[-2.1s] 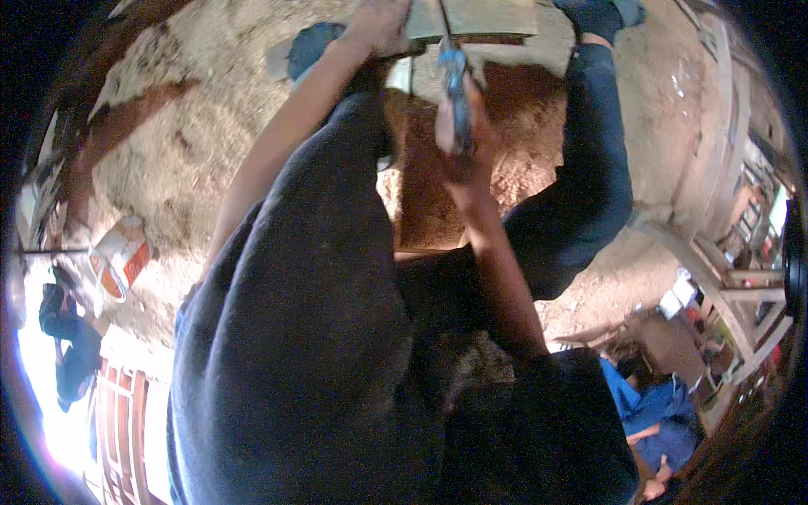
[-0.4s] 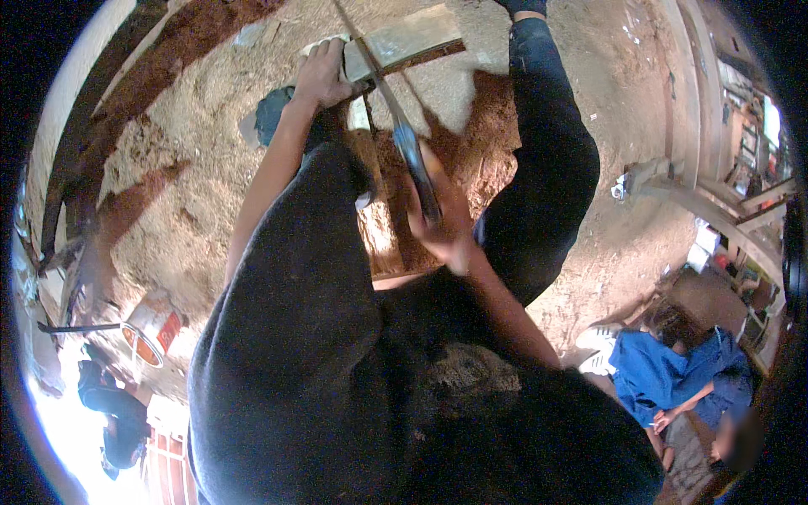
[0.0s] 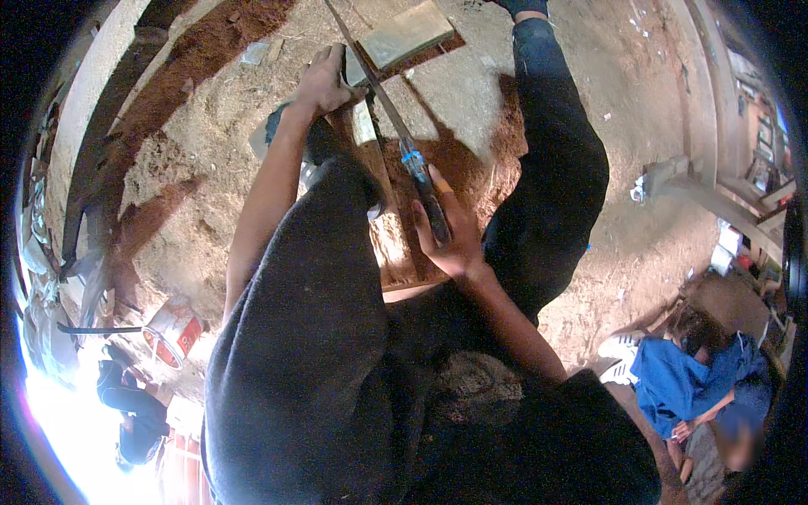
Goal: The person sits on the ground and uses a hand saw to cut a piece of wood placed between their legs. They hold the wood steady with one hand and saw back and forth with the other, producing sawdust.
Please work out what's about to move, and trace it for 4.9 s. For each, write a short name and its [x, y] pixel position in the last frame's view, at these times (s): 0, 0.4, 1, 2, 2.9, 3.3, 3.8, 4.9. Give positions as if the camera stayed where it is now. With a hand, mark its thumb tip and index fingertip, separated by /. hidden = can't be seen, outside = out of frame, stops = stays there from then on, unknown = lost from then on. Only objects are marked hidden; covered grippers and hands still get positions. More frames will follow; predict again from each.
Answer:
hand saw with blue-trimmed handle: [408, 144] [402, 138] [431, 143] [427, 168] [400, 149] [390, 138] [385, 129] [374, 124]
short flat wooden plank: [353, 66] [341, 61] [348, 76] [348, 76] [349, 79] [338, 76] [341, 75] [336, 83]
left hand: [361, 91]/[341, 53] [362, 80]/[332, 36] [373, 99]/[346, 52] [372, 93]/[349, 53] [367, 92]/[343, 55] [365, 88]/[335, 54] [353, 88]/[332, 57] [349, 89]/[327, 64]
right hand: [416, 209]/[433, 168] [412, 199]/[425, 164] [461, 204]/[467, 168] [454, 232]/[457, 186] [422, 216]/[427, 178] [397, 189]/[409, 147] [396, 177]/[401, 135] [382, 163]/[388, 128]

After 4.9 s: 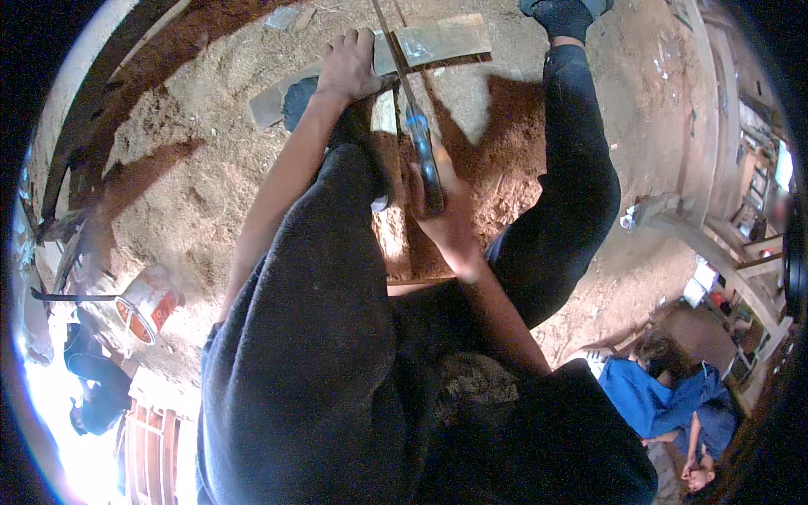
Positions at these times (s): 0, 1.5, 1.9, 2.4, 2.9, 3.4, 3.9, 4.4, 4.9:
hand saw with blue-trimmed handle: [414, 111] [493, 200] [486, 207] [486, 203] [479, 209] [485, 219] [473, 219] [486, 234] [472, 143]
left hand: [381, 68]/[366, 38] [397, 87]/[417, 42] [405, 84]/[413, 35] [392, 76]/[397, 27] [392, 75]/[386, 43] [404, 79]/[390, 39] [415, 88]/[387, 38] stops
right hand: [414, 152]/[427, 118] [487, 266]/[509, 237] [488, 274]/[503, 241] [487, 275]/[503, 242] [478, 282]/[493, 244] [490, 297]/[508, 256] [473, 291]/[490, 252] [484, 303]/[495, 270] [480, 226]/[493, 187]

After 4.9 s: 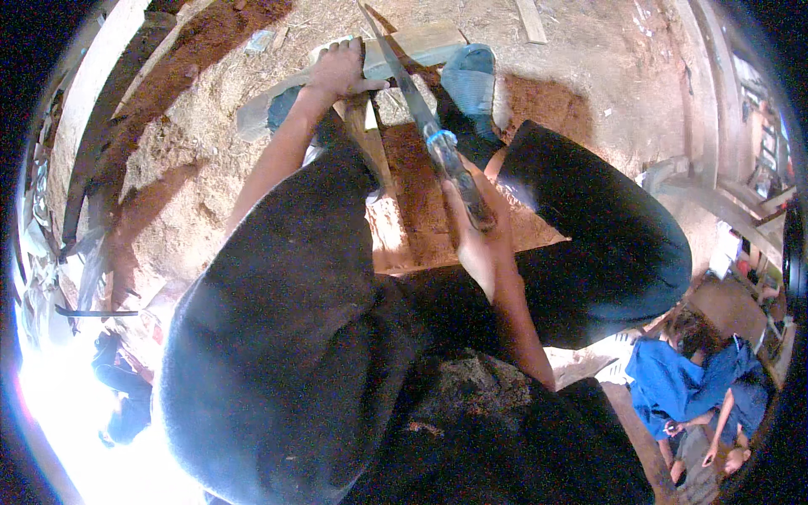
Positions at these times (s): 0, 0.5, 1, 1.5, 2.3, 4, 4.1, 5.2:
hand saw with blue-trimmed handle: [431, 126] [440, 180] [413, 112] [412, 114] [444, 162] [443, 185] [440, 195] [439, 164]
left hand: [385, 87]/[355, 45] [386, 88]/[354, 46] [386, 83]/[358, 40] [384, 88]/[355, 44] [392, 84]/[364, 42] [371, 91]/[350, 46] [370, 91]/[350, 49] [368, 84]/[352, 44]
right hand: [453, 206]/[460, 166] [448, 223]/[457, 190] [430, 174]/[440, 143] [435, 186]/[437, 151] [456, 220]/[465, 187] [455, 259]/[465, 223] [458, 280]/[470, 243] [456, 223]/[460, 187]

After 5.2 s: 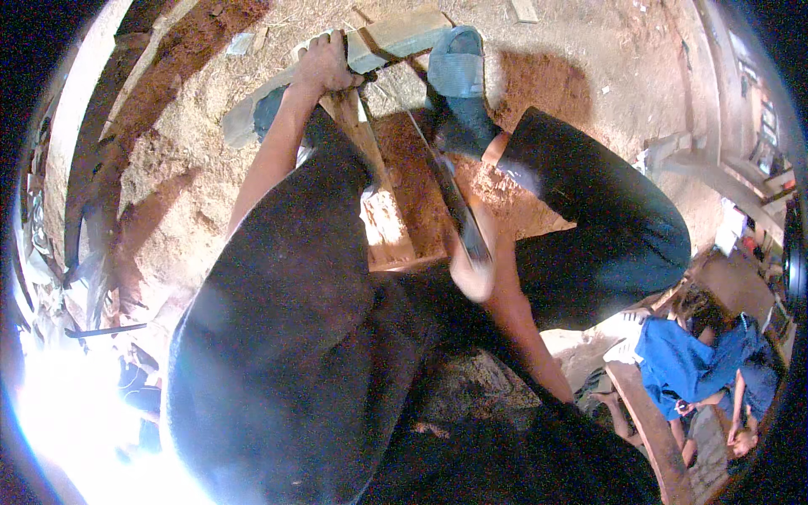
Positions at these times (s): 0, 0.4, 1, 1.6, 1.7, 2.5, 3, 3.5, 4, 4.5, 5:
hand saw with blue-trimmed handle: [434, 154] [428, 150] [418, 131] [447, 180] [436, 155] [425, 127] [430, 146] [437, 151] [406, 86] [427, 132] [426, 136]
left hand: [357, 75]/[338, 36] [361, 78]/[337, 37] [359, 77]/[340, 35] [354, 74]/[337, 37] [358, 76]/[339, 37] [374, 79]/[339, 38] stops
right hand: [455, 215]/[457, 177] [442, 222]/[457, 172] [441, 222]/[450, 167] [462, 245]/[465, 195] [455, 237]/[459, 185] [454, 212]/[459, 168] [450, 205]/[452, 164] [447, 206]/[453, 162] [433, 170]/[435, 128] [449, 194]/[450, 155] [435, 199]/[441, 156]

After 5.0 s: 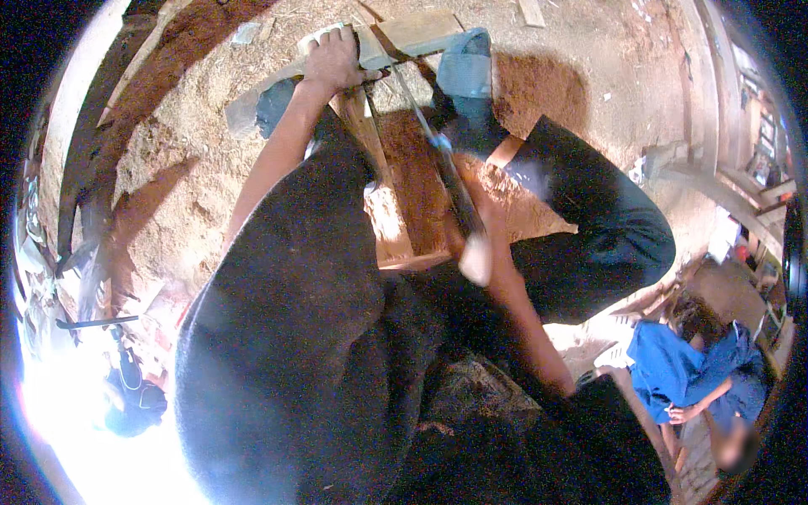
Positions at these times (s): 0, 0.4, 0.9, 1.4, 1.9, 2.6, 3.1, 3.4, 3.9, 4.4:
hand saw with blue-trimmed handle: [433, 134] [430, 121] [420, 81] [447, 155] [445, 155] [454, 164] [424, 105] [438, 137] [402, 76] [440, 150]
left hand: [375, 74]/[345, 34] [377, 73]/[349, 31] [382, 74]/[354, 19] [378, 76]/[349, 36] [381, 74]/[351, 34] [376, 77]/[347, 37] [377, 74]/[350, 36] [369, 70]/[349, 34] stops
right hand: [440, 196]/[447, 154] [452, 184]/[460, 147] [443, 159]/[455, 122] [457, 224]/[466, 177] [465, 220]/[469, 183] [467, 222]/[470, 181] [452, 184]/[452, 146] [447, 202]/[452, 158] [431, 163]/[434, 120] [449, 202]/[455, 166]

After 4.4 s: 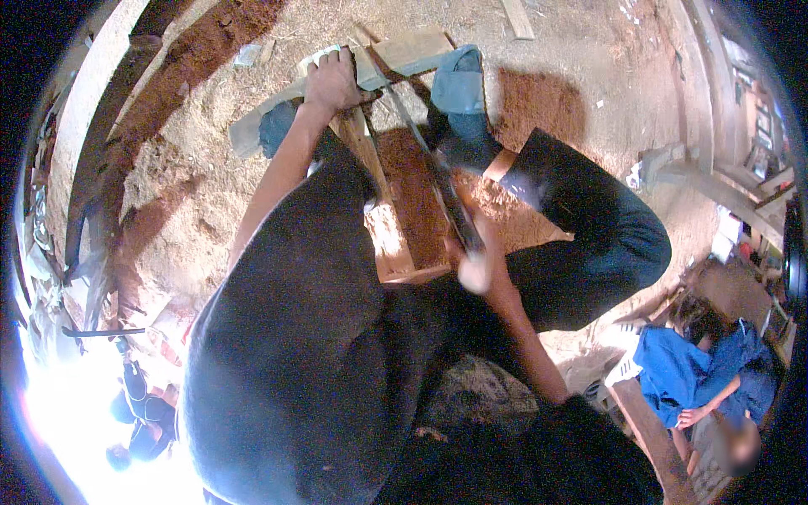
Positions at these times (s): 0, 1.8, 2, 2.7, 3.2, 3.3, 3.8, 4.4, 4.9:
hand saw with blue-trimmed handle: [434, 165] [419, 141] [394, 88] [389, 93] [397, 85] [416, 139] [413, 117] [449, 181] [440, 182]
right hand: [445, 216]/[449, 181] [441, 216]/[449, 177] [411, 151]/[416, 111] [408, 159]/[411, 121] [407, 144]/[413, 108] [427, 190]/[433, 153] [406, 158]/[418, 120] [465, 237]/[467, 201] [440, 243]/[455, 201]

